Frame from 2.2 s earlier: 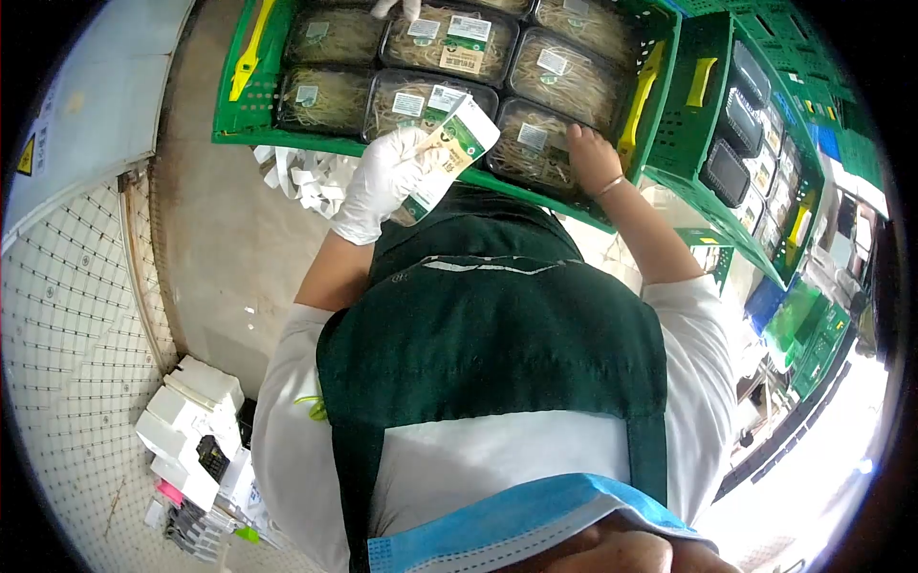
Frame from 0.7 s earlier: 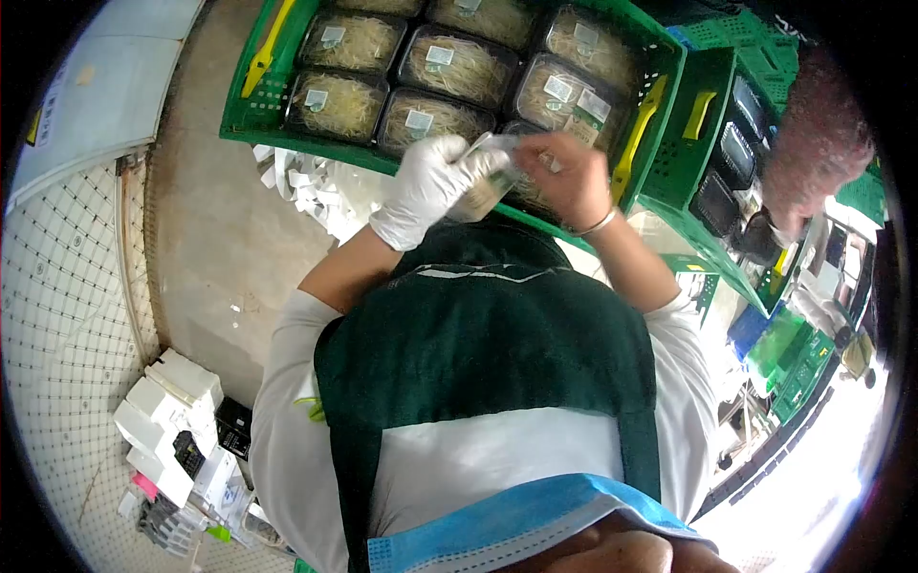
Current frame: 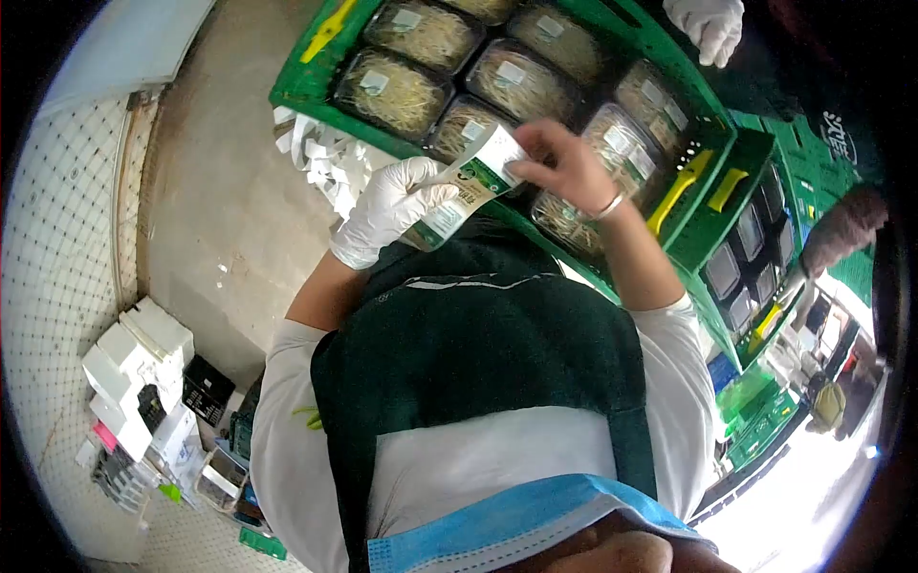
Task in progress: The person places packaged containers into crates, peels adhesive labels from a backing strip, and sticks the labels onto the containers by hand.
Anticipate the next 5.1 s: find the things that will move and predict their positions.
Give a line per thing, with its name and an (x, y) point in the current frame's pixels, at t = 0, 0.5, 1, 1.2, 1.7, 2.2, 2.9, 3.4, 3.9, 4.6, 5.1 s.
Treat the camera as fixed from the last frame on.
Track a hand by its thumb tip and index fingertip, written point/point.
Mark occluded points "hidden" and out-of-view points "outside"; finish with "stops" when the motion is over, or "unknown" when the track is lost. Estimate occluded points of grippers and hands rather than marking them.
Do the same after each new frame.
backing strip of labels: (462, 189) (327, 173) (291, 164) (311, 149) (333, 160) (345, 132) (344, 98) (337, 102) (369, 115) (399, 169) (486, 181)
green and white adhesive label: (480, 169) (368, 158) (400, 96) stops
green and white adhesive label: hidden hidden (300, 146) (321, 134) (357, 95) (393, 63) (440, 34) stops
green and white adhesive label: hidden hidden hidden hidden hidden hidden (297, 46) outside outside hidden hidden
green and white adhesive label: hidden hidden hidden hidden hidden hidden hidden (347, 93) (387, 101) (499, 158) (515, 146)
green and white adhesive label: hidden hidden hidden hidden hidden hidden hidden hidden hidden (413, 150) (497, 167)
left hand: (445, 192)/(450, 172) (319, 168)/(325, 161) (282, 169)/(289, 159) (302, 166)/(307, 147) (330, 135)/(344, 120) (342, 128)/(337, 137) (345, 88)/(344, 85) (319, 127)/(324, 126) (352, 120)/(361, 103) (385, 171)/(384, 173) (484, 178)/(471, 179)
right hand: (516, 158)/(516, 142) (337, 161)/(341, 152) (402, 84)/(418, 60) (331, 130)/(333, 119) (374, 68)/(379, 61) (408, 39)/(418, 32) (351, 103)/(349, 94) outside (395, 99)/(392, 84) (508, 154)/(525, 131) (502, 178)/(505, 161)

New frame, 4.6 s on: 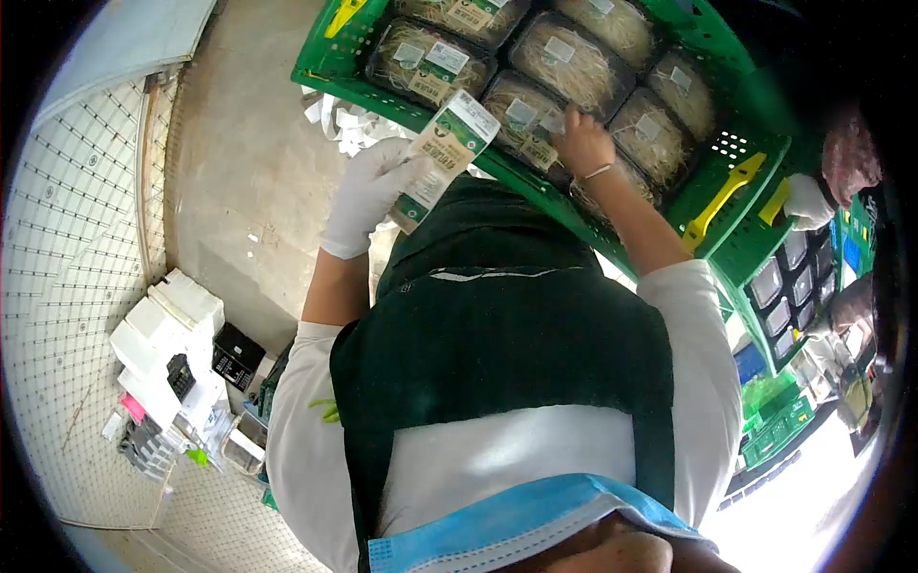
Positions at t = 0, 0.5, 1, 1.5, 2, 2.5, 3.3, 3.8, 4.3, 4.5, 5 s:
backing strip of labels: (442, 158) (539, 177) (489, 152) (518, 142) (516, 123) (585, 173) (583, 183) (527, 185) (509, 199) (503, 198) (556, 212)
green and white adhesive label: (456, 133) (548, 157) (587, 71) stops
green and white adhesive label: hidden hidden (498, 131) (538, 119) (630, 27) stops
green and white adhesive label: hidden hidden hidden hidden (528, 108) (642, 121) (700, 107) stops
green and white adhesive label: hidden hidden hidden hidden hidden hidden (602, 172) (665, 147) stops
green and white adhesive label: hidden hidden hidden hidden hidden hidden hidden (546, 168) (512, 196) (505, 195) (608, 178)
left hand: (426, 162)/(425, 161) (537, 174)/(522, 174) (481, 164)/(483, 151) (531, 148)/(511, 149) (499, 145)/(501, 131) (591, 177)/(576, 170) (585, 177)/(582, 163) (514, 176)/(514, 175) (503, 205)/(516, 170) (492, 210)/(500, 187) (565, 218)/(551, 203)
right hand: (556, 137)/(574, 113) (557, 176)/(560, 155) (593, 68)/(619, 45) (575, 113)/(574, 106) (609, 41)/(636, 25) (685, 113)/(687, 104) (595, 188)/(599, 169) (674, 155)/(684, 137) (696, 114)/(713, 97) (690, 126)/(720, 103) (648, 175)/(659, 158)

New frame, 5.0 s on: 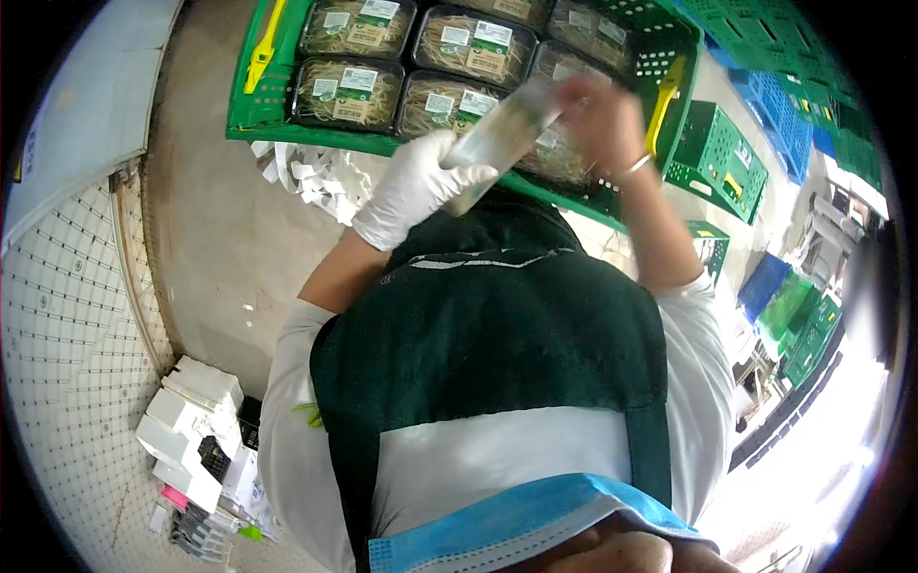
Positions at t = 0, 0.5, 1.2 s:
backing strip of labels: (475, 169) (381, 176) (418, 273)
green and white adhesive label: (516, 122) (574, 156) (579, 172)
left hand: (484, 170)/(469, 164) (375, 182)/(379, 175) (404, 265)/(415, 246)
right hand: (552, 103)/(558, 84) (585, 151)/(592, 126) (541, 147)/(546, 122)

